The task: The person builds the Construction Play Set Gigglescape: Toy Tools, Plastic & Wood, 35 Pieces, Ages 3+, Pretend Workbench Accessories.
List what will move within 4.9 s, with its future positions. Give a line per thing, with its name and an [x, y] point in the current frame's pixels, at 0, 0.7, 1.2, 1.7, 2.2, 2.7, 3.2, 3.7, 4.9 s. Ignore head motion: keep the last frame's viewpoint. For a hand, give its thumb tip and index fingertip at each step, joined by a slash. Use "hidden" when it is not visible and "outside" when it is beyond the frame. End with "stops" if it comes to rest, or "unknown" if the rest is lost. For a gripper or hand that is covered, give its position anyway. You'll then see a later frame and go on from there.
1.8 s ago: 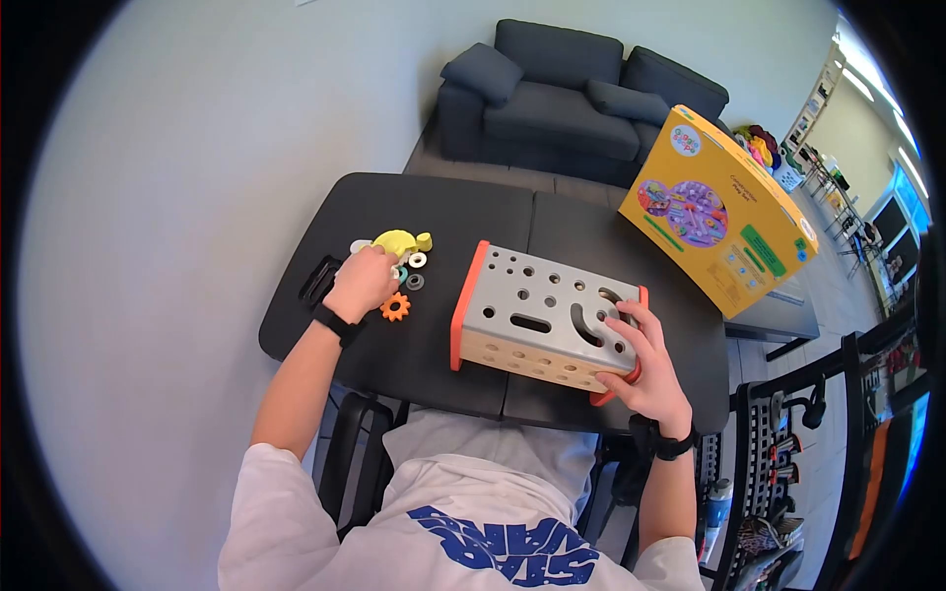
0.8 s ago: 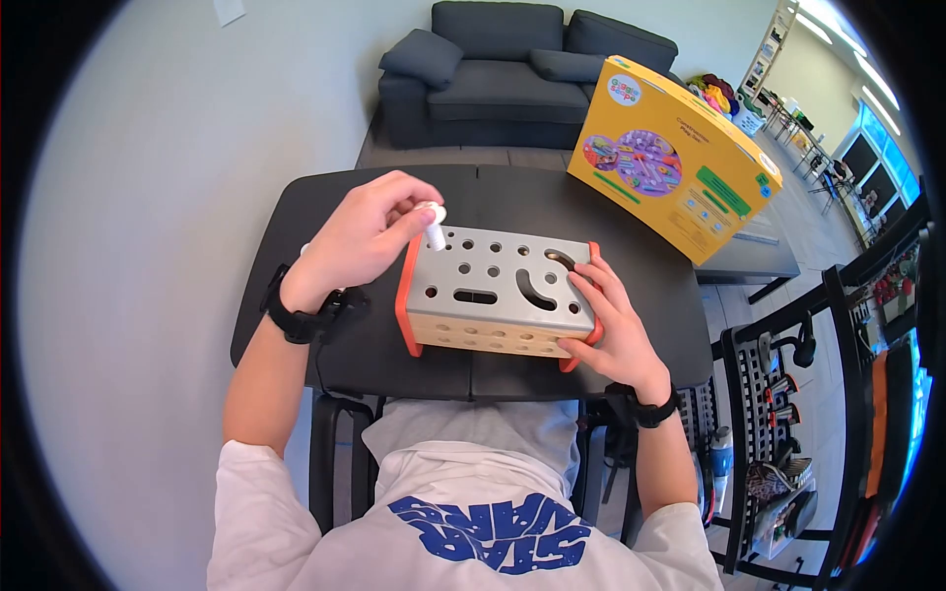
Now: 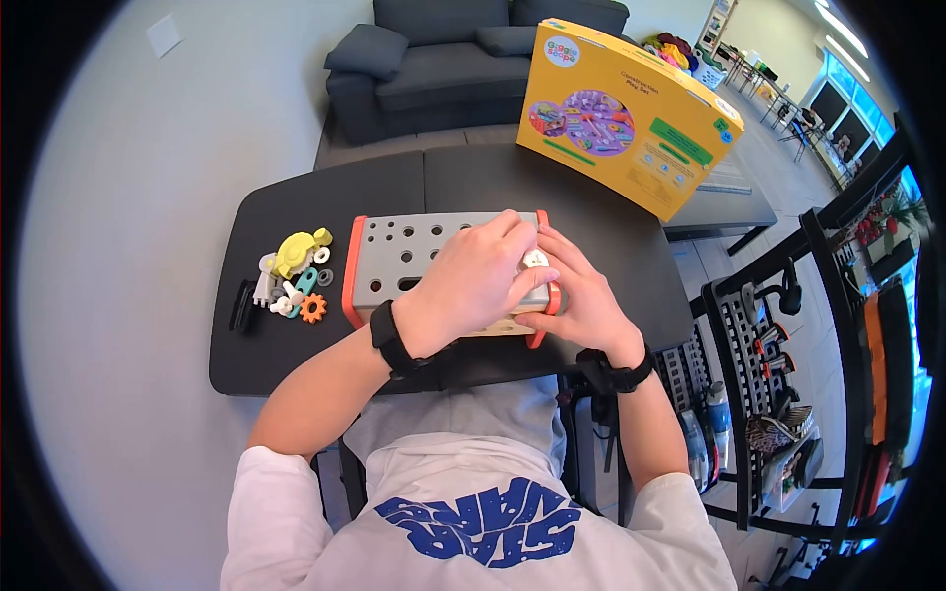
left hand: [549, 267]/[526, 250] [532, 277]/[552, 267] [533, 277]/[547, 269] [530, 265]/[534, 253] [535, 264]/[549, 248] [533, 274]/[542, 258] [541, 281]/[547, 260] [547, 273]/[549, 256] [525, 271]/[536, 259]

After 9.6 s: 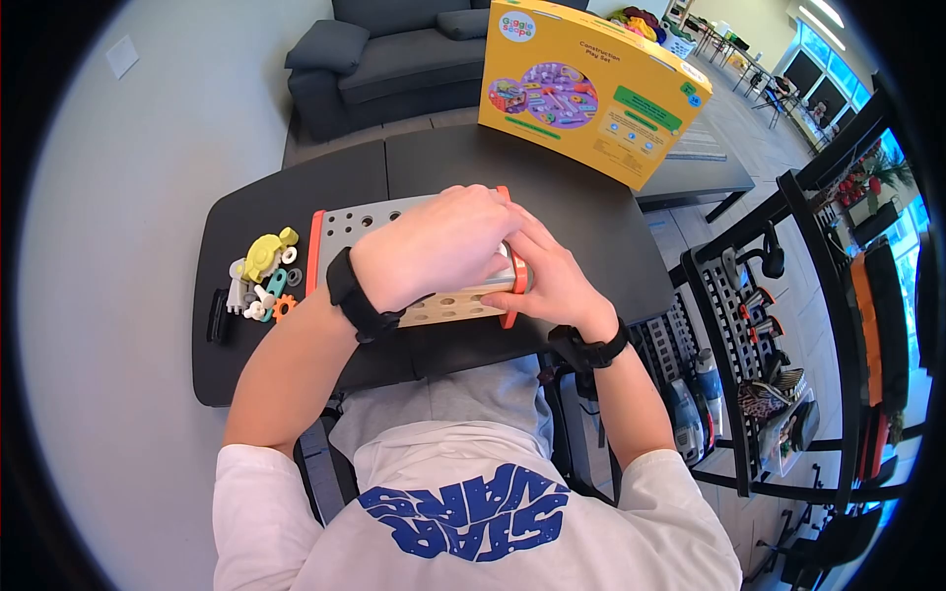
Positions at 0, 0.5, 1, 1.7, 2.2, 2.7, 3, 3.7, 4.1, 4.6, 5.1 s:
white toy bolt: [503, 251] [502, 251] [499, 257] [496, 266] [496, 267] [498, 266] [498, 267] [497, 270] [494, 268] [483, 259] [483, 259]
left hand: [492, 254]/[498, 246] [485, 250]/[501, 241] [474, 246]/[485, 244] [490, 259]/[508, 255] [491, 257]/[500, 254] [483, 254]/[496, 250] [492, 252]/[506, 252] [479, 266]/[494, 255] [472, 265]/[502, 254] [351, 236]/[342, 225] [243, 299]/[239, 295]

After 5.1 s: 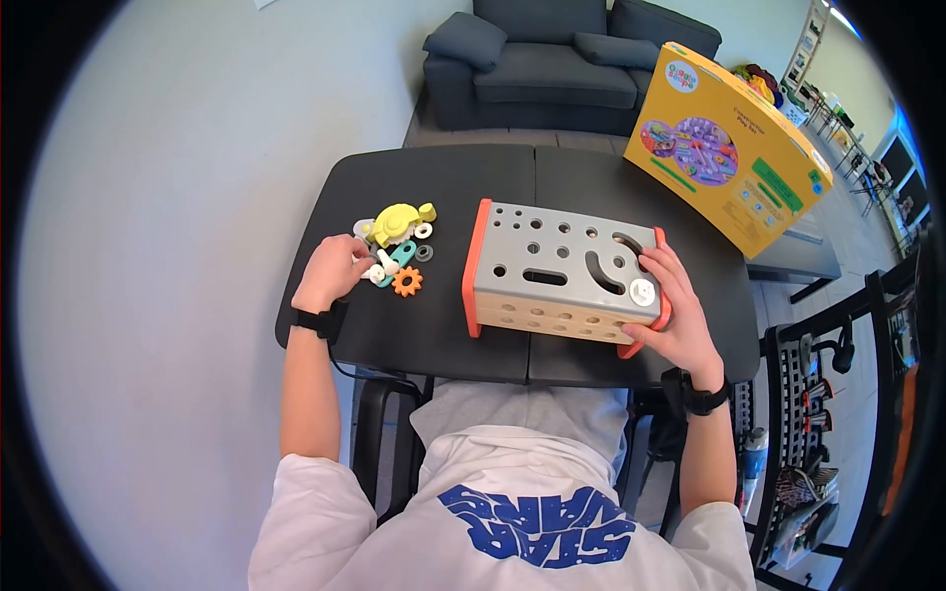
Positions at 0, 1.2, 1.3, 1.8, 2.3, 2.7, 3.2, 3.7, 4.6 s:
wooden toy workbench with red ends: hidden [570, 275] [570, 275] [570, 275] [569, 275] [567, 274] [569, 275] [571, 279] [587, 296]
gray toy bolt: [371, 254] [434, 246] [476, 276] [596, 360] [616, 349] [622, 341] [643, 321] [601, 249] [601, 249]
left hand: [367, 258]/[362, 253] [417, 268]/[414, 248] [451, 302]/[453, 280] [544, 381]/[555, 358] [481, 309]/[494, 267] [476, 320]/[495, 275] [476, 323]/[509, 291] [501, 324]/[531, 299] [507, 359]/[497, 325]

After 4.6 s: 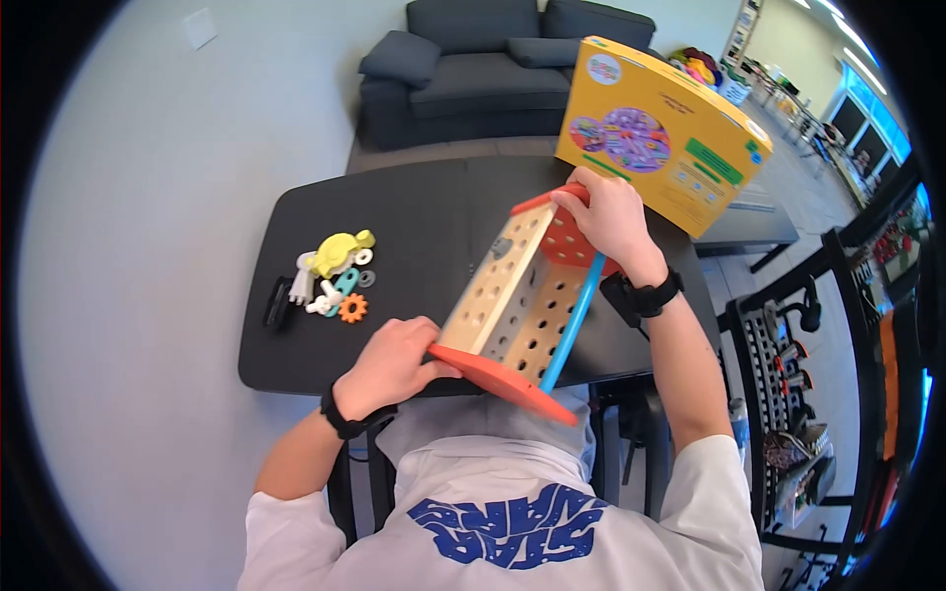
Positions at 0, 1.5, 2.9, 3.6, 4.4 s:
gray toy bolt: [501, 248] [501, 248] [501, 248] [501, 248] [501, 283]
gray toy nut: [367, 278] [382, 273] [484, 222] [559, 228] [509, 280]
left hand: [453, 373]/[438, 341] [374, 276]/[379, 264] [481, 236]/[473, 220] [466, 263]/[464, 254] [470, 265]/[472, 267]
right hand: [556, 189]/[573, 189] [478, 192]/[480, 174] [488, 227]/[492, 211] [561, 219]/[567, 216] [509, 281]/[513, 266]

